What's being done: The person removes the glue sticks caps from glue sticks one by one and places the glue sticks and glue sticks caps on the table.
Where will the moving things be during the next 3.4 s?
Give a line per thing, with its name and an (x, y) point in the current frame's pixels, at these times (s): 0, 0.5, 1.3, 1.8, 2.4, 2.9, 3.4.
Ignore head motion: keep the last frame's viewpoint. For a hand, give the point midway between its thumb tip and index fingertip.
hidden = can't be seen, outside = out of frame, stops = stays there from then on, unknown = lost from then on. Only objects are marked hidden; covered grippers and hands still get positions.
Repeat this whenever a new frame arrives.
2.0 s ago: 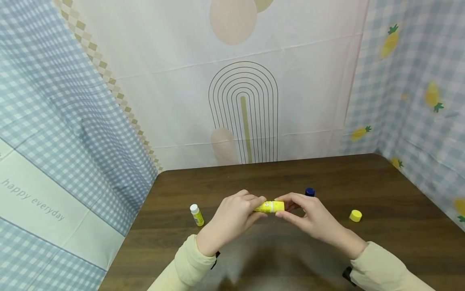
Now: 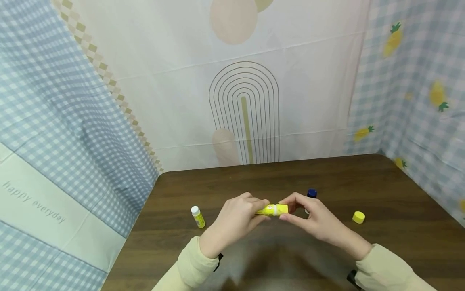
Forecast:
yellow glue stick: (266, 210) (267, 209) (267, 212) (267, 212) (268, 214) (251, 211) (244, 212)
yellow glue stick cap: (283, 209) (284, 208) (285, 212) (284, 213) (290, 215) (365, 201) (381, 211)
left hand: (271, 213) (271, 212) (271, 214) (270, 215) (270, 217) (255, 213) (248, 215)
right hand: (283, 209) (283, 209) (283, 213) (283, 214) (291, 218) (363, 203) (377, 212)

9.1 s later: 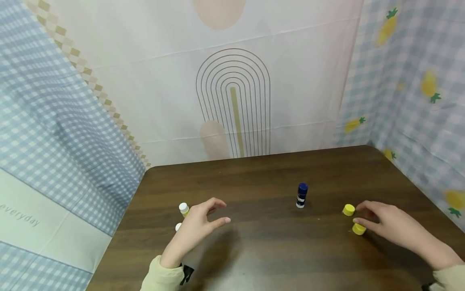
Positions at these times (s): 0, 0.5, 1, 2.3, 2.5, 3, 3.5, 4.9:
dark blue glue stick: (302, 198) (302, 198) (301, 198) (318, 177) (321, 183) (297, 198) (273, 213) (268, 210)
dark blue glue stick cap: (303, 188) (303, 188) (304, 188) (321, 164) (316, 168) (282, 195) (257, 214) (247, 211)
left hand: (230, 213) (230, 218) (230, 220) (229, 223) (229, 223) (231, 224) (250, 217) (255, 213)
right hand: (353, 217) (322, 201) (300, 200) (315, 179) (317, 185) (297, 204) (276, 219) (266, 214)

